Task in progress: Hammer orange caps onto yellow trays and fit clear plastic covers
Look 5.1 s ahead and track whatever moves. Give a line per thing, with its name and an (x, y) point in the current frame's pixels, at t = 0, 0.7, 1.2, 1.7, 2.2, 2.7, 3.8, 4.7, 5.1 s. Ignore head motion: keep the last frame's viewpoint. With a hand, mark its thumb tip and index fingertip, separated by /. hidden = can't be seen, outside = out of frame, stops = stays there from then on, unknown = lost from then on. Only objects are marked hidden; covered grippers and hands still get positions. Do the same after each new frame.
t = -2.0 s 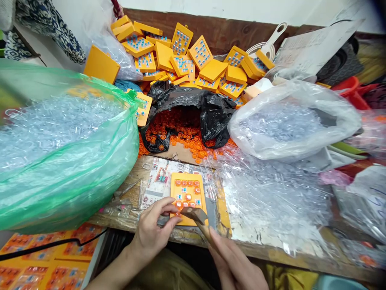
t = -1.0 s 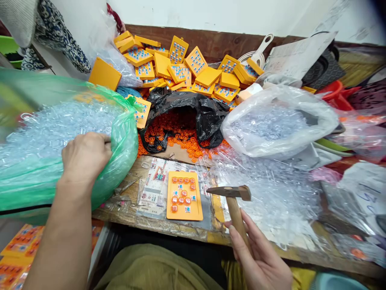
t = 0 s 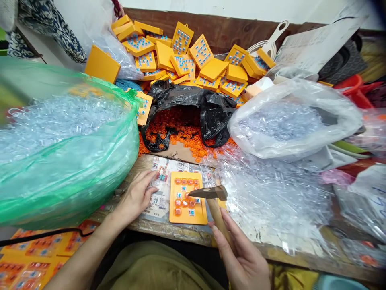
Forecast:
wooden-handled hammer: (217, 215) (199, 211) (218, 205) (211, 205) (202, 209) (201, 209) (356, 136) (322, 129) (322, 129)
yellow plastic tray: (188, 197) (188, 197) (188, 197) (188, 197) (188, 197) (188, 197) (188, 197) (188, 196) (175, 202)
left hand: (154, 184)/(159, 175) (172, 194)/(180, 176) (171, 195)/(179, 174) (175, 193)/(182, 172) (173, 194)/(181, 171) (174, 194)/(181, 171) (165, 189)/(166, 178) (188, 189)/(172, 170) (171, 191)/(163, 175)
right hand: (215, 233)/(219, 211) (207, 227)/(203, 204) (216, 222)/(216, 199) (213, 223)/(214, 202) (209, 231)/(205, 209) (209, 230)/(204, 209) (293, 118)/(297, 116) (206, 210)/(204, 193) (207, 187)/(203, 177)

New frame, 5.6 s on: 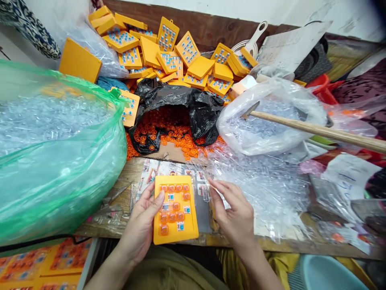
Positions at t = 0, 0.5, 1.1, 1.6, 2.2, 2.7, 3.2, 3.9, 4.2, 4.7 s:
yellow plastic tray: (175, 209) (173, 213) (181, 217) (182, 218) (182, 217) (162, 205) (164, 197) (172, 195) stops
clear plastic cover strip: (206, 192) (204, 195) (177, 206) (179, 208) (178, 208) (155, 193) (160, 186) hidden hidden hidden
clear plastic cover strip: hidden hidden hidden hidden hidden (185, 173) (180, 209) (177, 214) (180, 214) (183, 213)
left hand: (166, 191)/(158, 178) (168, 202)/(158, 181) (171, 199)/(167, 182) (171, 200)/(164, 183) (173, 202)/(165, 182) (147, 189)/(158, 185) (172, 228)/(165, 186) (184, 216)/(169, 195) (184, 213)/(172, 190) (184, 215)/(171, 185)
right hand: (212, 191)/(204, 183) (212, 197)/(208, 192) (184, 207)/(179, 204) (186, 199)/(195, 177) (185, 200)/(197, 176) (184, 173)/(180, 169) (187, 201)/(185, 192) (183, 215)/(200, 217) (223, 152)/(227, 152) (269, 108)/(256, 110)

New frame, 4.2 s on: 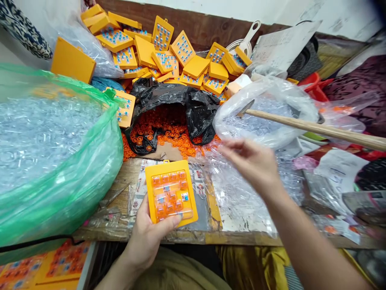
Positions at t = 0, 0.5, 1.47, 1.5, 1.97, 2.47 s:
yellow plastic tray: (171, 194) (173, 196) (176, 196) (176, 196) (177, 200) (158, 223)
left hand: (182, 213)/(170, 190) (182, 215)/(169, 185) (187, 215)/(171, 193) (187, 216)/(171, 194) (186, 220)/(169, 199) (151, 218)/(151, 199)
right hand: (219, 150)/(223, 150) (263, 107)/(251, 108) (194, 200)/(194, 196) (194, 200)/(195, 197) (192, 199)/(201, 191) (172, 225)/(178, 199)

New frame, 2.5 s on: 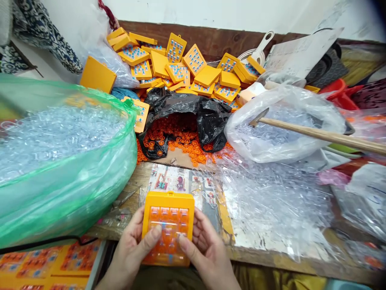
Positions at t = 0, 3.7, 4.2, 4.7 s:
yellow plastic tray: hidden hidden (182, 88) (187, 79)
left hand: (162, 223)/(161, 203) (186, 177)/(190, 166) unknown
right hand: (182, 232)/(188, 206) (212, 110)/(211, 121) (186, 87)/(190, 85) (187, 79)/(195, 67)

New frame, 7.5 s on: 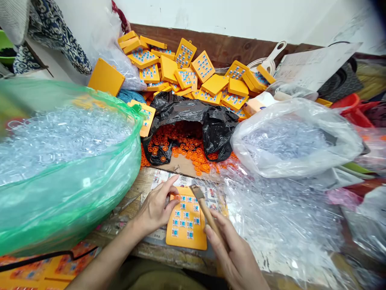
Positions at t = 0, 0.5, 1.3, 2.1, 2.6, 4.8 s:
wooden-handled hammer: (209, 219) (207, 215) (226, 228) (230, 219) (224, 222) (238, 232)
orange cap: hidden hidden (186, 177) (184, 198) stops
left hand: (175, 198)/(179, 175) (176, 199)/(178, 173) (184, 179)/(191, 174) (184, 161)/(188, 159) (188, 165)/(192, 165) (188, 173)/(193, 174)
right hand: (209, 231)/(204, 210) (212, 230)/(206, 205) (224, 236)/(218, 213) (214, 227)/(224, 203) (202, 234)/(220, 202) (231, 235)/(230, 212)

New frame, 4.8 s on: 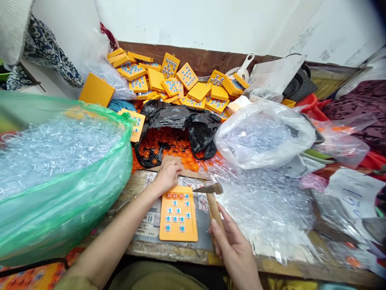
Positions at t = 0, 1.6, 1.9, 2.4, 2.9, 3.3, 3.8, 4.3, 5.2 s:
wooden-handled hammer: (215, 213) hidden (219, 205) (216, 219) (215, 225) (214, 224) (209, 218) (220, 215) (218, 221)
left hand: (178, 173)/(182, 173) (166, 160)/(171, 157) (168, 163)/(172, 165) (187, 202)/(192, 197) (185, 206)/(192, 189) (186, 202)/(191, 181) (185, 202)/(187, 176) (187, 169)/(191, 170) (183, 195)/(188, 179)

